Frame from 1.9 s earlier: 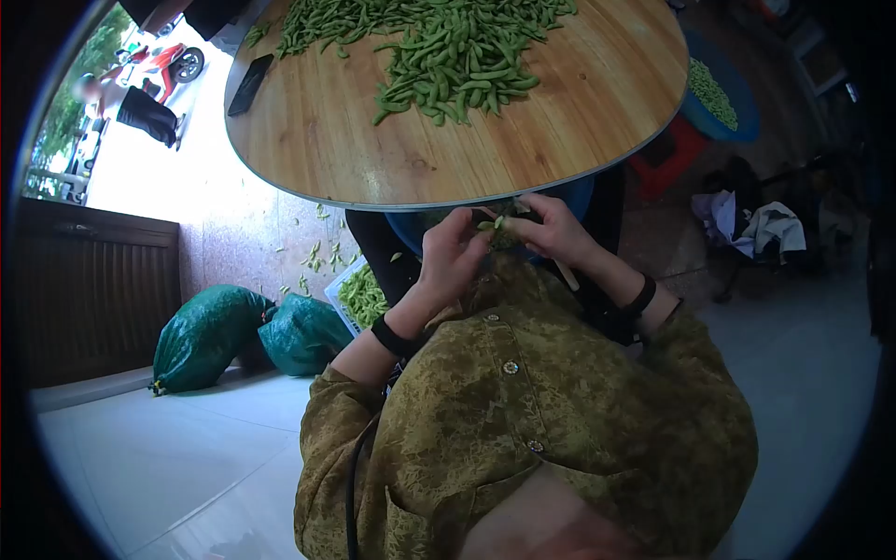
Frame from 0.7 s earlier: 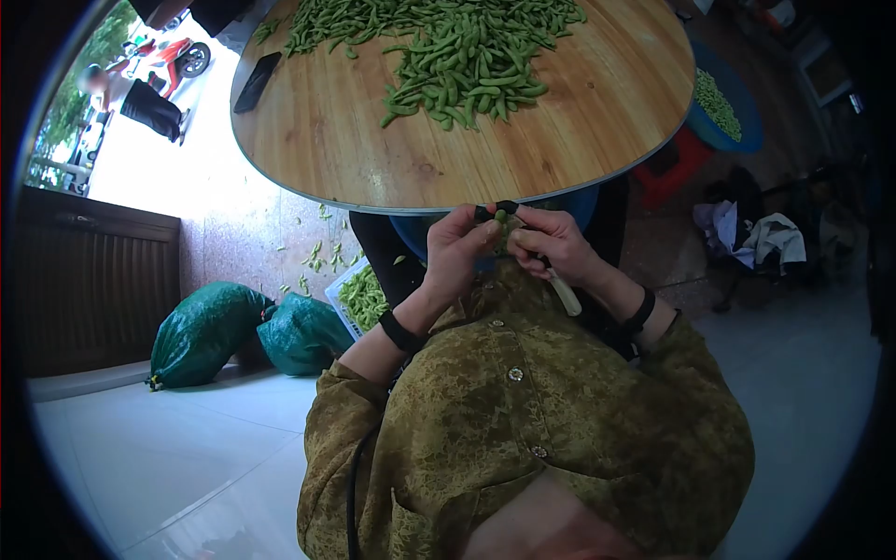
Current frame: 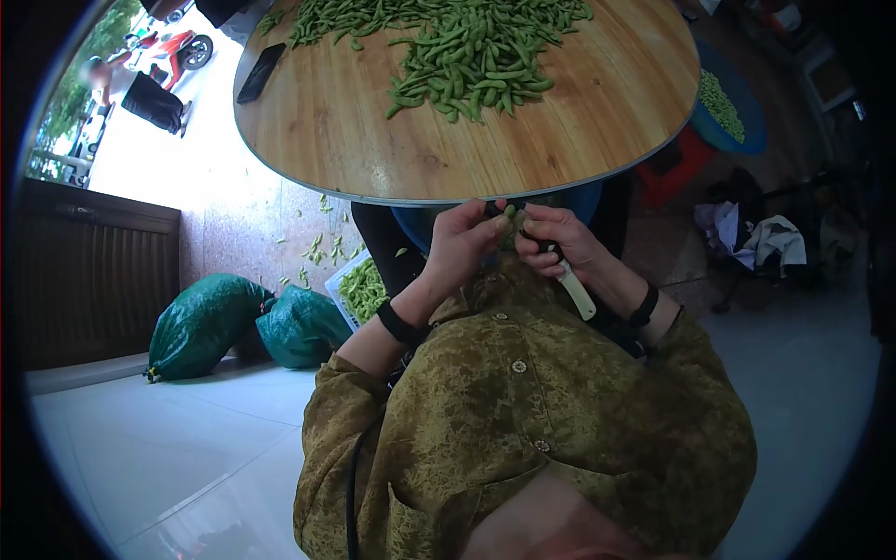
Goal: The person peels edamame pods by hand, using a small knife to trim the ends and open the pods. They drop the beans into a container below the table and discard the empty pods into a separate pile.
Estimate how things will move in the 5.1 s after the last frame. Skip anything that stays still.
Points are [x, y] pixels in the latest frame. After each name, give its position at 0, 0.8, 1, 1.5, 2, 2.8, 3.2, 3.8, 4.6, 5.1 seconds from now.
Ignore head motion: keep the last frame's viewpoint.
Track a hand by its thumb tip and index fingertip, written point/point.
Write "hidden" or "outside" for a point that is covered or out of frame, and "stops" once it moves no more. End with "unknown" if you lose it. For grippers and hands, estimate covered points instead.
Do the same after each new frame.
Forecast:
small knife with cream handle: [563, 269] [563, 275] [555, 264] [560, 262] [554, 263] [536, 230] [541, 225] [547, 243] stops
green edamame pod: [510, 214] [498, 212] [507, 224] [514, 224] [512, 235] [499, 215] hidden hidden hidden hidden
green edamame pod: hidden hidden hidden hidden hidden hidden hidden [393, 108] [492, 159] [492, 174]
left hand: [501, 220]/[502, 211] [495, 216]/[503, 213] [498, 227]/[492, 231] [507, 242]/[501, 240] [504, 235]/[495, 243] [496, 220]/[495, 224] [364, 275]/[357, 263] [392, 115]/[381, 110] [474, 161]/[483, 161] [472, 167]/[489, 165]
right hand: [529, 223]/[508, 214] [522, 233]/[511, 235] [513, 225]/[516, 210] [518, 236]/[521, 222] [520, 231]/[522, 234] [516, 233]/[522, 216] [523, 225]/[527, 216] [524, 199]/[510, 192] [512, 185]/[484, 162] [517, 191]/[491, 173]

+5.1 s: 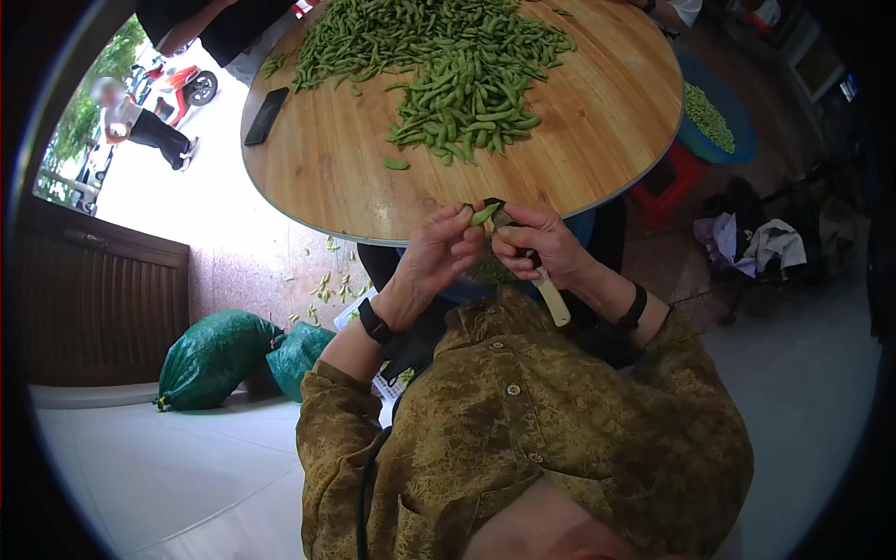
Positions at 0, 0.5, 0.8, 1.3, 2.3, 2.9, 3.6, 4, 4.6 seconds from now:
small knife with cream handle: [538, 270] [549, 280] [548, 285] [549, 282] [573, 276] [567, 273] [542, 283] [549, 263] [538, 266]
green edamame pod: [483, 214] [490, 228] [494, 223] [495, 219] [522, 219] [514, 216] hidden hidden hidden
green edamame pod: [396, 164] [396, 164] [396, 164] [396, 164] [396, 164] [396, 164] [396, 164] [397, 161] [488, 202]
left hand: [465, 209]/[480, 206] [483, 241]/[468, 230] [488, 234]/[477, 248] [489, 223]/[496, 229] [482, 254]/[486, 236] [453, 556]/outside [417, 258]/[415, 242] [388, 168]/[390, 157] [478, 208]/[476, 219]
right hand: [506, 229]/[482, 214] [513, 238]/[487, 227] [513, 241]/[495, 237] [510, 243]/[498, 240] [541, 233]/[521, 213] [539, 227]/[512, 207] [508, 250]/[482, 223] [516, 226]/[497, 214] [511, 226]/[484, 211]

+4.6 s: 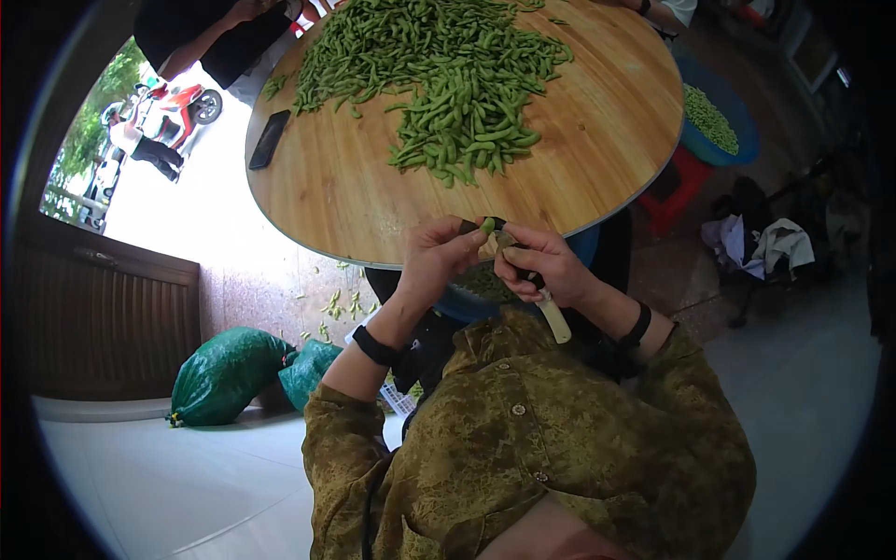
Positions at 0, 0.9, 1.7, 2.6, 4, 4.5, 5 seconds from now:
small knife with cream handle: [539, 290] [539, 297] [543, 296] [544, 289] [537, 285] [567, 295] [571, 290]
green edamame pod: [487, 227] [489, 239] [493, 250] [493, 244] [496, 262] hidden hidden
left hand: [478, 233]/[476, 243] [482, 247]/[485, 241] [479, 243]/[487, 239] [491, 265]/[496, 238] [492, 257]/[497, 259] [356, 322]/[354, 317] [434, 315]/[433, 307]
right hand: [510, 251]/[484, 236] [507, 263]/[484, 233] [509, 271]/[491, 251] [511, 233]/[507, 241] [511, 277]/[498, 258] [538, 269]/[526, 248] [546, 267]/[536, 247]

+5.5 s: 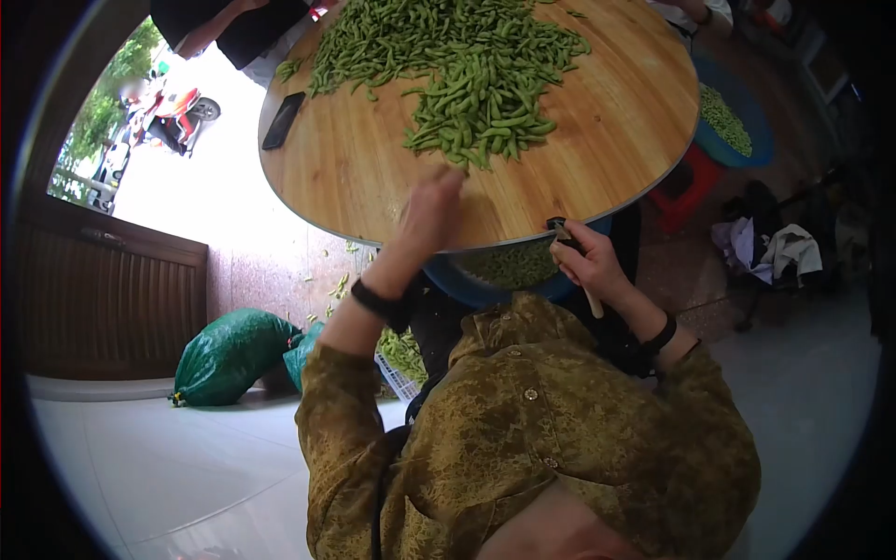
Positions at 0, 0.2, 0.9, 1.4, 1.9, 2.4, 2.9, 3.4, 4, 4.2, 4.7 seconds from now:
small knife with cream handle: [582, 279] [582, 276] [557, 277] [561, 278] [574, 286] [550, 248] [547, 257] [548, 255] [549, 253] [564, 275] [561, 278]
green edamame pod: hidden [453, 152] [515, 215] [523, 221] [525, 232] [527, 251] [529, 252] hidden hidden hidden hidden
green edamame pod: hidden hidden hidden hidden hidden hidden hidden hidden [423, 133] [425, 137] [515, 208]
left hand: [455, 192]/[458, 184] [451, 161]/[452, 150] [509, 222]/[505, 214] [510, 222]/[510, 213] [515, 239]/[508, 226] [522, 254]/[528, 251] [512, 270]/[516, 260] [476, 296]/[470, 288] [427, 143]/[424, 133] [428, 146]/[421, 139] [500, 215]/[505, 220]
right hand: [556, 249]/[546, 230] [557, 248]/[545, 227] [532, 234]/[509, 217] [538, 238]/[515, 218] [546, 241]/[520, 227] [534, 253]/[539, 236] [536, 259]/[540, 244] [531, 273]/[526, 245] [536, 255]/[531, 244] [537, 240]/[526, 242] [536, 226]/[508, 213]

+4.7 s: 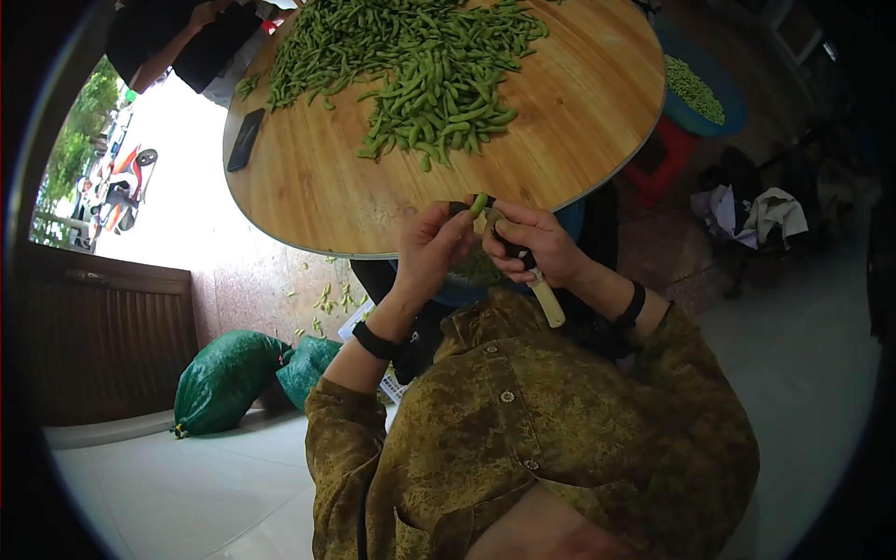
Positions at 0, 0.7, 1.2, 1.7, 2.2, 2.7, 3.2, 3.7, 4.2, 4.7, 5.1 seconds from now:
small knife with cream handle: [532, 273] [538, 278] [529, 277] [512, 251] [491, 259] [498, 266] [494, 266] [516, 241] [523, 255] [529, 267] [524, 275]
green edamame pod: [477, 206] [484, 218] [484, 212] [489, 241] [467, 261] [483, 268] hidden hidden hidden hidden hidden
green edamame pod: hidden hidden hidden hidden hidden hidden hidden [379, 138] [397, 165] [461, 221] [464, 223]
left hand: [463, 214]/[470, 218] [469, 221]/[476, 215] [468, 223]/[465, 225] [483, 261]/[477, 258] [450, 280]/[449, 284] [482, 275]/[472, 273] [364, 279]/[358, 276] [382, 146]/[371, 143] [403, 165]/[398, 176] [462, 225]/[461, 245] [465, 234]/[466, 238]
right hand: [501, 222]/[471, 212] [504, 225]/[480, 220] [500, 231]/[479, 217] [494, 255]/[496, 239] [482, 258]/[484, 245] [491, 268]/[494, 253] [494, 269]/[496, 254] [501, 251]/[505, 237] [490, 213]/[471, 196] [490, 230]/[460, 216] [485, 239]/[458, 233]

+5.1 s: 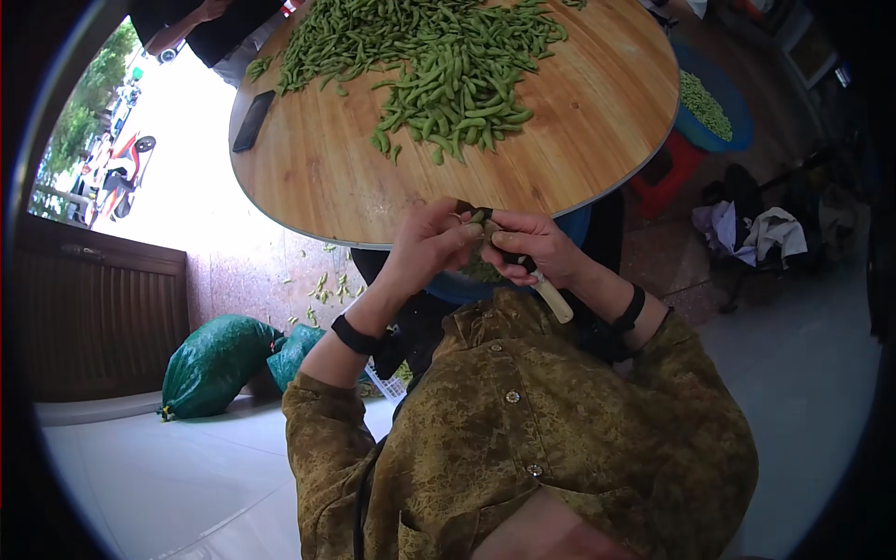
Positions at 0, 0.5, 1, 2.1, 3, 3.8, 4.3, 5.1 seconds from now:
small knife with cream handle: [535, 273] [539, 275] [535, 278] [542, 282] [539, 300] [525, 267] [522, 259] [546, 265]
green edamame pod: [477, 217] [480, 224] [479, 218] [482, 224] [493, 246] [509, 259] [391, 294] hidden
left hand: [478, 229]/[478, 233] [477, 231]/[482, 228] [472, 224]/[476, 229] [478, 232]/[480, 225] [486, 244]/[484, 240] [491, 279]/[493, 259] [384, 297]/[378, 292] [394, 154]/[384, 146]
right hand: [498, 235]/[471, 227] [502, 237]/[471, 228] [504, 236]/[474, 223] [510, 226]/[497, 228] [506, 263]/[504, 265] [510, 275]/[512, 257] [507, 270]/[516, 249] [509, 231]/[500, 234]

